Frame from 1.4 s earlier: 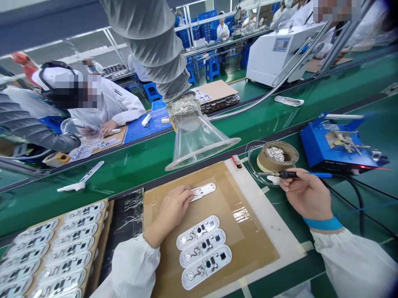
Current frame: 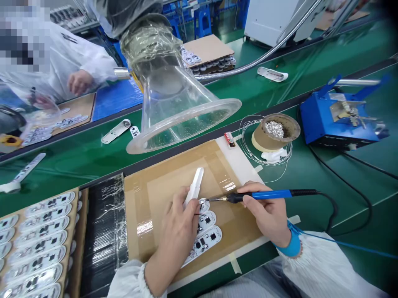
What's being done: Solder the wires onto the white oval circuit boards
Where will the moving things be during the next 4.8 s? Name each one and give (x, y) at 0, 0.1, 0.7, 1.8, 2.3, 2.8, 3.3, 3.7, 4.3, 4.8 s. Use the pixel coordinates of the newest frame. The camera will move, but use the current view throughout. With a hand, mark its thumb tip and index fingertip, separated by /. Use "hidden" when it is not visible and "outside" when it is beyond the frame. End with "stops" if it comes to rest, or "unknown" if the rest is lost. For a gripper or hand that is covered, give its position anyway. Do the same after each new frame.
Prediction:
blue soldering iron: (258, 195) (257, 196) (256, 197) (257, 196) (255, 196) (260, 197) (267, 196) (267, 196) (261, 202) (257, 202)
left hand: (191, 207)/(195, 208) (191, 207)/(196, 209) (193, 206)/(197, 209) (194, 204)/(197, 208) (195, 204)/(198, 208) (195, 206)/(198, 209) (193, 216)/(199, 214) (194, 208)/(198, 216) stops
right hand: (243, 194)/(239, 194) (240, 194)/(237, 194) (240, 196)/(236, 196) (240, 196)/(236, 195) (239, 196)/(235, 196) (244, 195)/(239, 195) (250, 194)/(245, 194) (250, 195)/(244, 194) (245, 201)/(240, 201) (240, 203)/(237, 202)

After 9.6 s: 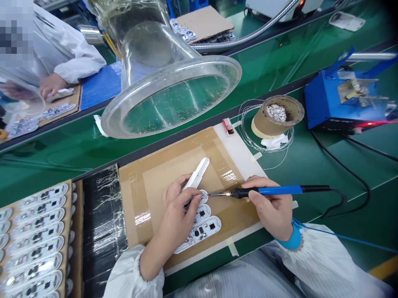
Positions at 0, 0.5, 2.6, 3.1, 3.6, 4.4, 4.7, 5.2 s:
blue soldering iron: (267, 191) (263, 191) hidden hidden hidden (270, 193) (273, 193) (285, 201)
long white plastic housing: (196, 176) (197, 176) (63, 126) stops
long white plastic housing: (99, 125) (99, 125) (14, 155) (33, 144) (140, 138) (177, 163) (176, 164) (193, 186)
left hand: (196, 194)/(202, 198) (196, 196)/(198, 200) (88, 132)/(80, 130) (56, 132)/(45, 133) (140, 154)/(142, 153) (172, 175)/(178, 171) (171, 177)/(177, 179) (180, 196)/(184, 202)

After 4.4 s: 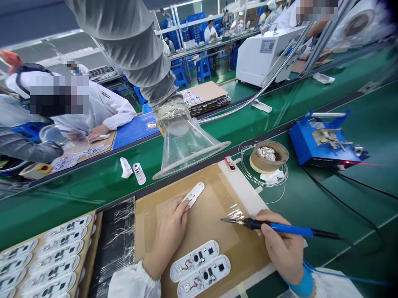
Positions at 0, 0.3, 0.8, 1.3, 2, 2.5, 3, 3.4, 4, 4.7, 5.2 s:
blue soldering iron: (275, 227) (277, 227) (287, 234) (274, 238) (269, 237) (270, 237) (268, 236) (269, 237) (271, 235) (278, 235) (278, 238)
long white plastic housing: (193, 195) (192, 196) (205, 214) (214, 223) (213, 219) (212, 219) (212, 219) (212, 219) (213, 219) (213, 223) (213, 224)
left hand: (185, 206)/(191, 203) (184, 209)/(189, 211) (193, 227)/(196, 235) (205, 245)/(211, 250) (208, 244)/(212, 248) (208, 243)/(213, 246) (208, 244)/(211, 249) (208, 243)/(211, 248) (208, 243)/(211, 247) (206, 247)/(211, 249) (208, 249)/(213, 252)
right hand: (262, 222)/(256, 221) (263, 222)/(257, 222) (270, 232)/(264, 230) (258, 236)/(253, 235) (252, 236)/(248, 235) (252, 235)/(248, 235) (250, 235)/(246, 235) (251, 235)/(247, 235) (254, 233)/(249, 232) (260, 233)/(256, 233) (259, 237)/(254, 236)

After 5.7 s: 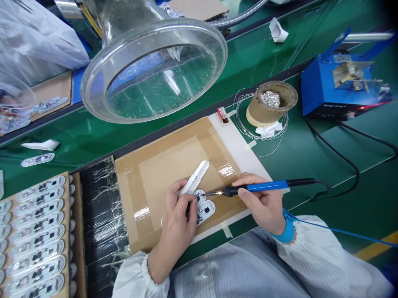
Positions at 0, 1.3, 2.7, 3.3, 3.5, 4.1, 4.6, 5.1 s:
blue soldering iron: (256, 187) (260, 189) (260, 188) (263, 193) (263, 194) (265, 195) (273, 187) (265, 190)
long white plastic housing: (195, 179) (195, 181) (197, 181) (200, 182) stops
left hand: (192, 199)/(195, 203) (189, 200)/(198, 204) (190, 201)/(198, 204) (196, 204)/(204, 205) stops
right hand: (237, 188)/(234, 188) (241, 190)/(237, 189) (242, 189)/(238, 188) (245, 193)/(241, 192) (245, 195)/(240, 194) (247, 195)/(242, 194) (255, 188)/(249, 186) (247, 190)/(242, 190)

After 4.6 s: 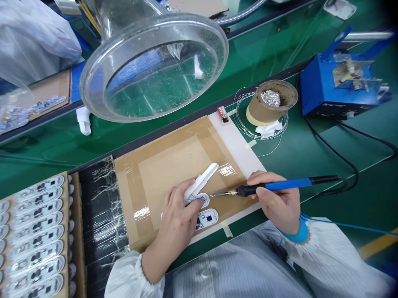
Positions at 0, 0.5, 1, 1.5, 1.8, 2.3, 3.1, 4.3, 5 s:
blue soldering iron: (274, 186) (266, 189) (263, 193) (266, 193) (268, 191) (270, 181) (241, 165) (244, 172) (243, 176)
long white plastic housing: (201, 181) (203, 182) (204, 183) (205, 184) (205, 183) (181, 168) (180, 166) (188, 169) (189, 169)
white oval circuit board: (200, 201) (200, 201) (200, 201) (200, 201) (200, 201) (184, 185) (181, 182) (188, 188) (188, 188)
left hand: (194, 202)/(202, 204) (193, 202)/(202, 203) (192, 202)/(202, 204) (196, 202)/(203, 204) (194, 201)/(203, 203) (182, 186)/(187, 187) (179, 186)/(184, 184) (183, 190)/(189, 191) (185, 189)/(189, 192)
right hand: (255, 187)/(250, 185) (247, 190)/(242, 189) (245, 194)/(240, 194) (247, 193)/(242, 193) (249, 192)/(245, 191) (253, 180)/(247, 179) (225, 167)/(221, 167) (228, 174)/(223, 173) (227, 179)/(221, 176)

